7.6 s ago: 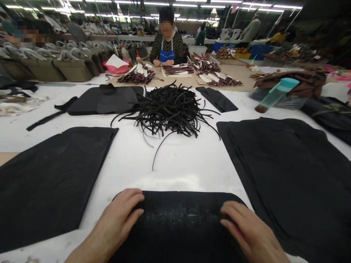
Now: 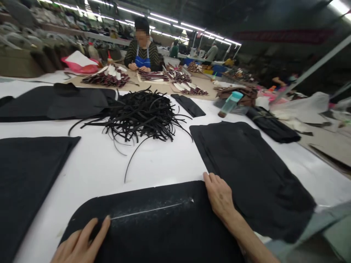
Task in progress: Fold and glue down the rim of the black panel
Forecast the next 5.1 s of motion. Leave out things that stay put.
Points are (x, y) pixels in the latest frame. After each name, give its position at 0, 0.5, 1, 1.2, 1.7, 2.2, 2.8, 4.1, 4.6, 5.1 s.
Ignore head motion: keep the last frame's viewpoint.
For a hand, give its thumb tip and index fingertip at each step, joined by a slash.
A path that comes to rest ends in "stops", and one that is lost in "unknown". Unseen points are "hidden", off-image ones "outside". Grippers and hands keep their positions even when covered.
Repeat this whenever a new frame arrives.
black panel with slit: (156, 232) (150, 214) (156, 237) stops
thin black strip: (134, 152) (134, 152) (134, 152) (134, 152) (144, 170) (146, 210) outside (149, 218) (147, 218) (151, 216)
thin black strip: (116, 145) (116, 145) (116, 145) (116, 145) (89, 173) outside outside hidden hidden hidden
right hand: (211, 182)/(206, 179) (201, 196)/(196, 195) (163, 165)/(154, 165) (139, 156)/(130, 154) (155, 172)/(147, 176) (156, 211)/(151, 213) outside/(144, 260) (199, 205)/(200, 214) (197, 203)/(200, 214) (196, 202)/(201, 214)

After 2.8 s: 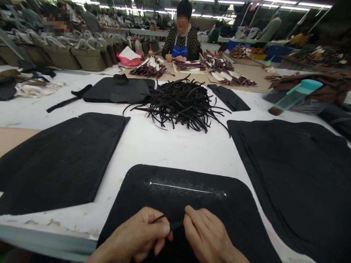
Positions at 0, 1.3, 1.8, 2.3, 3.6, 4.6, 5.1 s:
thin black strip: (177, 224) (180, 193) (179, 193) (183, 192) (188, 192) stops
right hand: (196, 230)/(181, 220) (233, 200)/(232, 208) (230, 197)/(233, 208) (229, 196)/(234, 208) (226, 197)/(231, 210) (211, 201)/(206, 203) (199, 199)/(191, 196)

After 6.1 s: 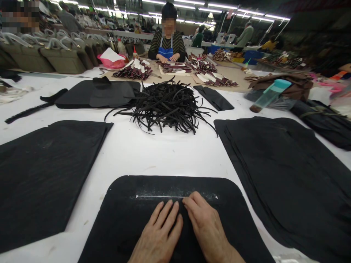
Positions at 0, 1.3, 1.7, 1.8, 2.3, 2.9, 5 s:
thin black strip: hidden hidden hidden hidden (71, 256) (166, 237) (180, 192)
left hand: (174, 232)/(183, 217) (176, 231)/(182, 215) (141, 233)/(158, 211) (134, 235)/(154, 211) (117, 229)/(141, 208) (148, 235)/(167, 211) (131, 190)/(132, 195)
right hand: (190, 206)/(182, 210) (227, 225)/(211, 205) unknown

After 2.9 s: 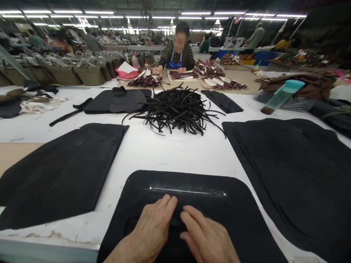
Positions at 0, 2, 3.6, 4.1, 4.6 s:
thin black strip: (177, 223) (186, 184) (194, 185) (185, 185) (185, 185)
left hand: (161, 218)/(177, 202) (146, 181)/(147, 186) unknown
right hand: (190, 228)/(181, 215) (222, 185)/(229, 197) (228, 188)/(231, 193) (214, 191)/(204, 185) (203, 199)/(192, 185)

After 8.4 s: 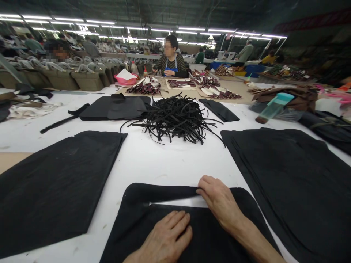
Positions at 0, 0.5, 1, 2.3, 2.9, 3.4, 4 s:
black panel with slit: (195, 230) (204, 240) (210, 240) (182, 238) (180, 238) (181, 238) (190, 239)
left hand: (185, 242)/(193, 231) (198, 227)/(206, 211) (206, 220)/(213, 224) (162, 210)/(170, 214) (168, 213)/(173, 217) (168, 222)/(176, 213) (176, 232)/(182, 215)
right hand: (201, 190)/(202, 195) (219, 199)/(218, 209) (213, 193)/(208, 191) (197, 217)/(189, 216) (190, 216)/(185, 218) (187, 220)/(182, 214) (211, 225)/(202, 217)

